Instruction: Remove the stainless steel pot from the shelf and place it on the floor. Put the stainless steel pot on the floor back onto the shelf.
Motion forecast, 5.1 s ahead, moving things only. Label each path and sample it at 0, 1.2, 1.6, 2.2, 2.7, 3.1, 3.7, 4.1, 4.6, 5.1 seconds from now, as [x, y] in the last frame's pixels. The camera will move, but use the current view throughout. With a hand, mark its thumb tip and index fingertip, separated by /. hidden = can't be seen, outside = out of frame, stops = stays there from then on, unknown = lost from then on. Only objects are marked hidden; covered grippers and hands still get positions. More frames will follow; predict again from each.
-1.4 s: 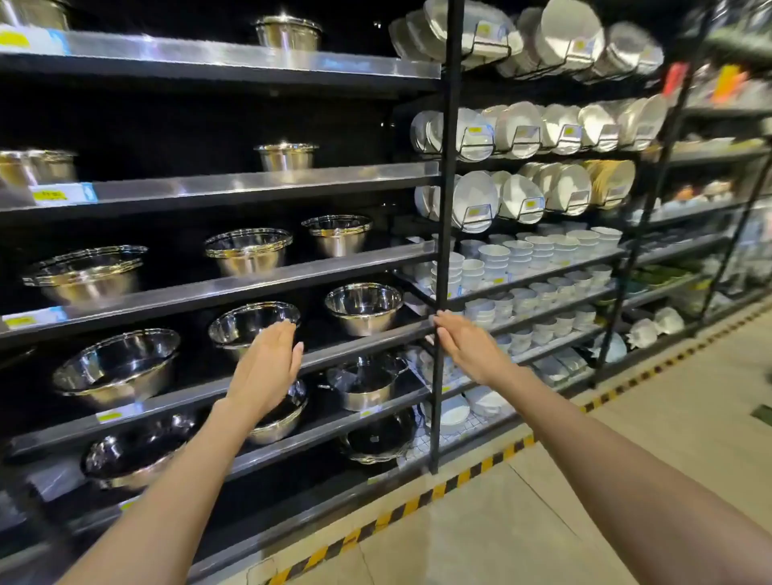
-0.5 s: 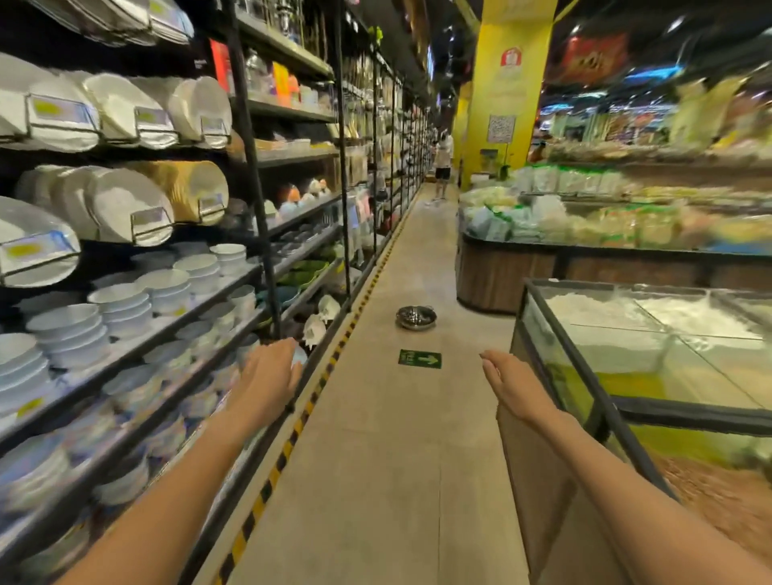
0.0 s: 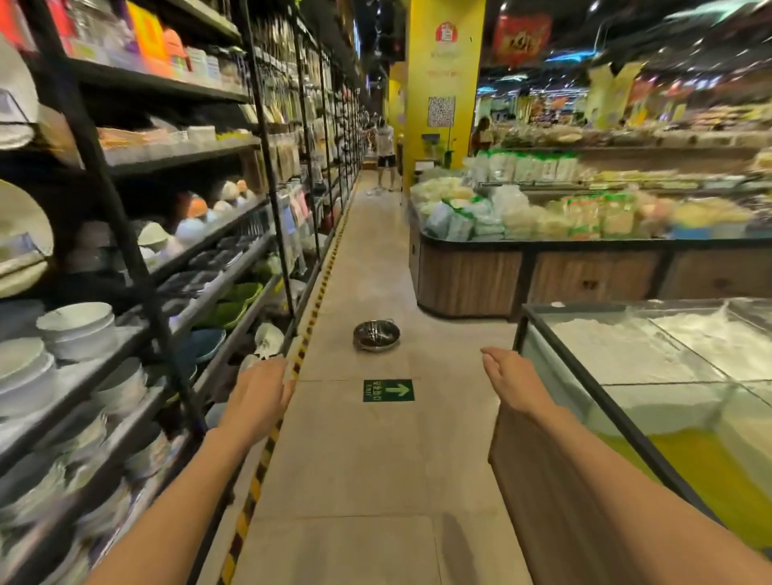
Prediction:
divided stainless steel pot: [376, 335] [376, 335] [376, 335] [376, 335] [375, 337] [374, 337] [368, 283] [356, 235] [331, 231] [316, 258]
left hand: [291, 372]/[291, 374] [341, 232]/[339, 232] [341, 246]/[340, 245] [353, 324]/[351, 320] [356, 331]/[354, 328] [355, 333]/[355, 326] [348, 283]/[346, 275] [332, 236]/[329, 229] [314, 235]/[304, 228] [331, 264]/[311, 260]
right hand: [485, 356]/[481, 353] [405, 240]/[406, 243] [398, 252]/[398, 256] [396, 324]/[397, 326] [396, 333]/[397, 331] [394, 332]/[396, 329] [388, 280]/[387, 272] [378, 229]/[378, 224] [347, 222]/[340, 216] [310, 244]/[295, 240]

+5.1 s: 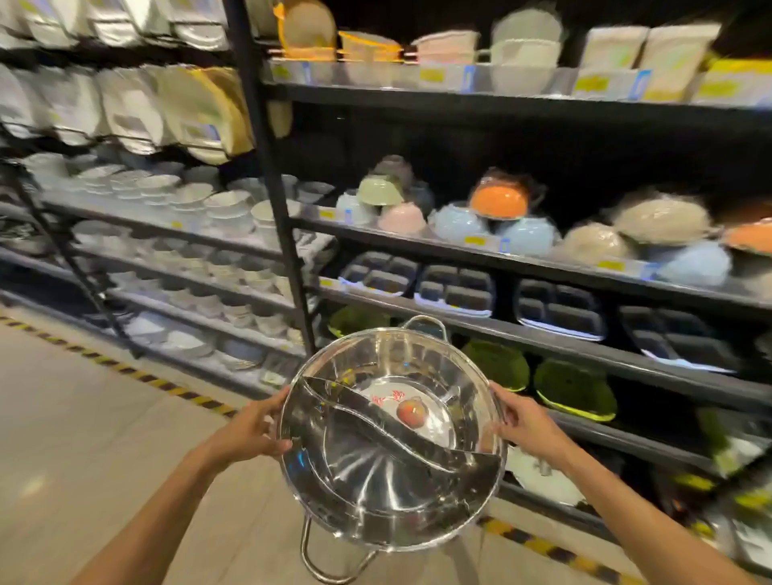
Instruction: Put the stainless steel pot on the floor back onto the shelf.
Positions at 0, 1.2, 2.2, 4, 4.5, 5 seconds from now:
divided stainless steel pot: [392, 437] outside outside outside outside [27, 293]
left hand: [290, 448]/[302, 391] outside outside outside unknown
right hand: [489, 431]/[487, 385] outside outside outside unknown

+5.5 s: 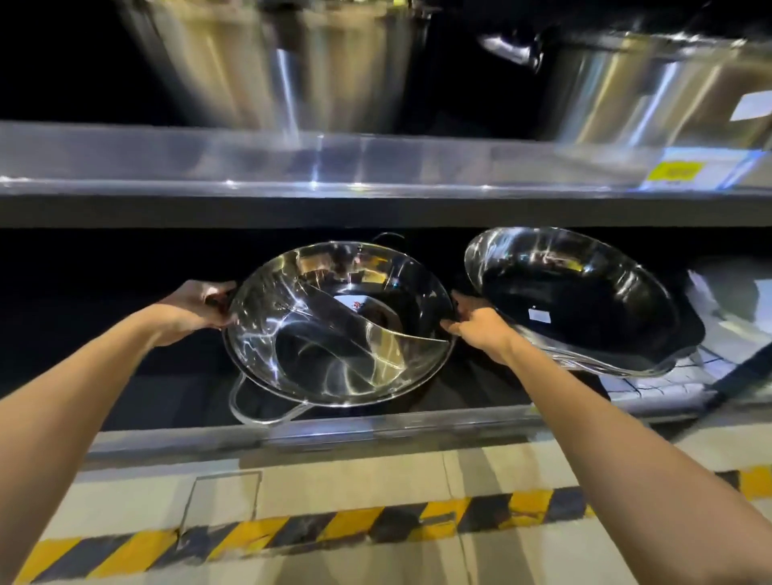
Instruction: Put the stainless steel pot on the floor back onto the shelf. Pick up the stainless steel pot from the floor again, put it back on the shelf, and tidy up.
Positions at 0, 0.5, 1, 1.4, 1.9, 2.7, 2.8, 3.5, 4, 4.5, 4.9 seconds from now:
divided stainless steel pot: [340, 323] [333, 323] [332, 320] [286, 323] stops
left hand: [229, 324]/[230, 287] [237, 333]/[235, 300] [236, 316]/[224, 293] [16, 363]/[19, 372] unknown
right hand: [441, 326]/[440, 297] [423, 321]/[429, 299] [422, 312]/[434, 279] [288, 295]/[290, 288] unknown

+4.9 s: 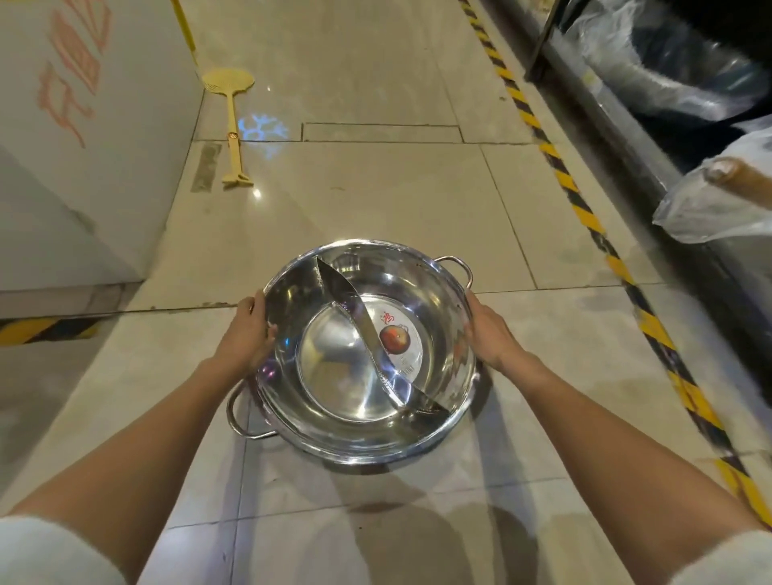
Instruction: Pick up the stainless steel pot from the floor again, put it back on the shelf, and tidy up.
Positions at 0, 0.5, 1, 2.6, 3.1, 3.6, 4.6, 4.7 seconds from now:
larger divided stainless steel pot: [363, 351] [366, 348] [654, 201] hidden outside outside outside outside
left hand: [278, 327]/[268, 297] [274, 330]/[279, 287] [450, 78]/[464, 23] unknown
right hand: [461, 317]/[460, 292] [468, 331]/[470, 290] outside unknown

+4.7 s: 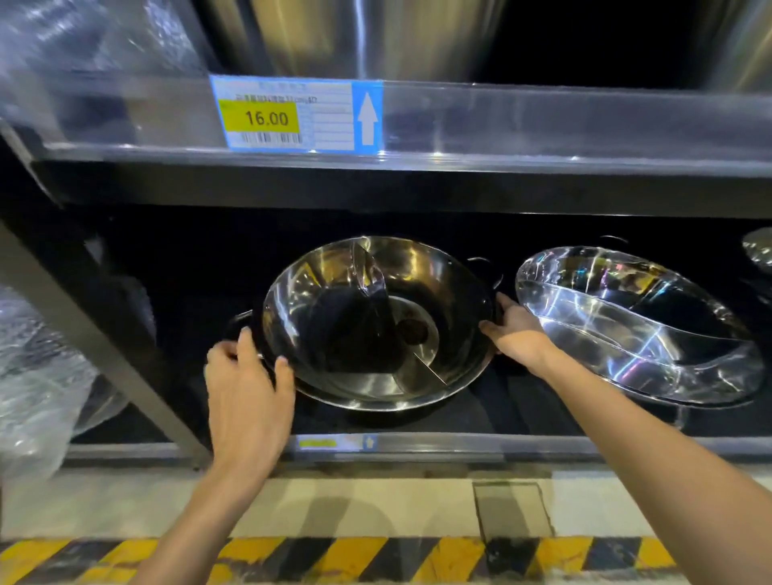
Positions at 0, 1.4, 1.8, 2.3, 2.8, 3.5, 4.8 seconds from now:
larger divided stainless steel pot: [379, 322] [359, 309] [349, 306] [337, 305] [325, 306] stops
left hand: [280, 357]/[246, 326] [268, 343]/[243, 310] [249, 336]/[225, 308] [236, 335]/[217, 308] [436, 305]/[421, 305] [704, 417]/[641, 378] [588, 364]/[542, 331]
right hand: [482, 323]/[487, 303] [447, 350]/[465, 302] [431, 348]/[450, 304] [418, 344]/[429, 308] [645, 343]/[644, 321] [757, 370]/[764, 344] [737, 382]/[765, 351]

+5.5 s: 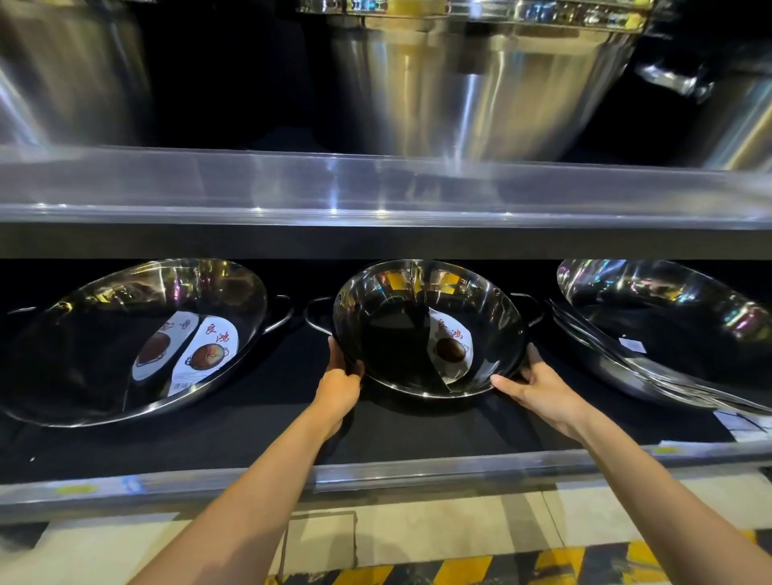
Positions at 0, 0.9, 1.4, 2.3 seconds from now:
left hand: [357, 378]/[337, 329] [387, 382]/[337, 323] [378, 386]/[327, 324] [359, 360]/[339, 323]
right hand: [488, 382]/[506, 343] [491, 384]/[504, 327] [486, 386]/[493, 338] [492, 372]/[501, 335]

